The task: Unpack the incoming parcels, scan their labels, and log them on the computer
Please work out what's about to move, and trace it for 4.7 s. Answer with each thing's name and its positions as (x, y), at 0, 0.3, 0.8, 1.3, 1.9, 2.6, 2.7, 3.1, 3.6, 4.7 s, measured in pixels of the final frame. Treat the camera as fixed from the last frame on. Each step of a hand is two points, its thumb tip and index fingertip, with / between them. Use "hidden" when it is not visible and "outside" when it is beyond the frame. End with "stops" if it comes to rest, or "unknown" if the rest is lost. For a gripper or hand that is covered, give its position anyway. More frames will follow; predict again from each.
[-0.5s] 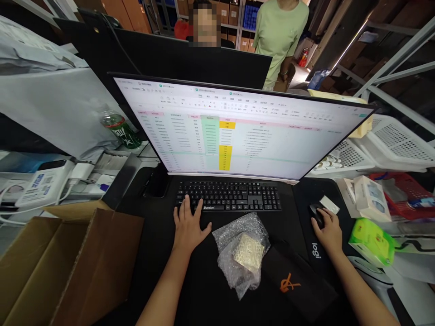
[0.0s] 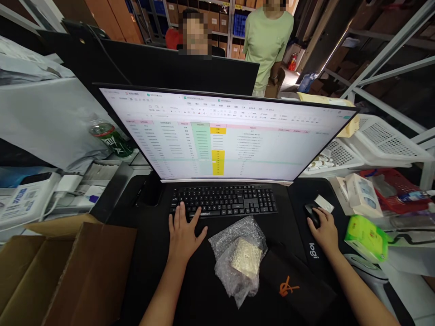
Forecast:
right hand: (309, 218)/(313, 209) (309, 218)/(312, 209) (309, 218)/(310, 210) (310, 218)/(314, 209) (238, 207)/(234, 193) (286, 215)/(285, 201) (297, 215)/(298, 202) (308, 217)/(312, 205) (310, 218)/(311, 209) (311, 217)/(314, 208)

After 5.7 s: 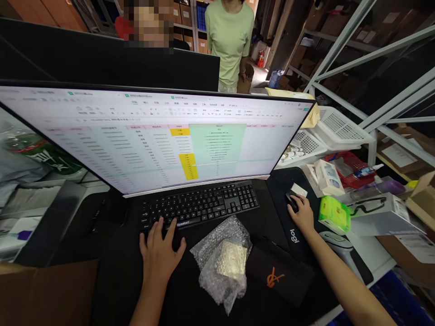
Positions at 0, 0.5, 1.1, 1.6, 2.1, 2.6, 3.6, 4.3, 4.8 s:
black computer mouse: (293, 201) (290, 203) (289, 206) (289, 207) (289, 207) (289, 207) stops

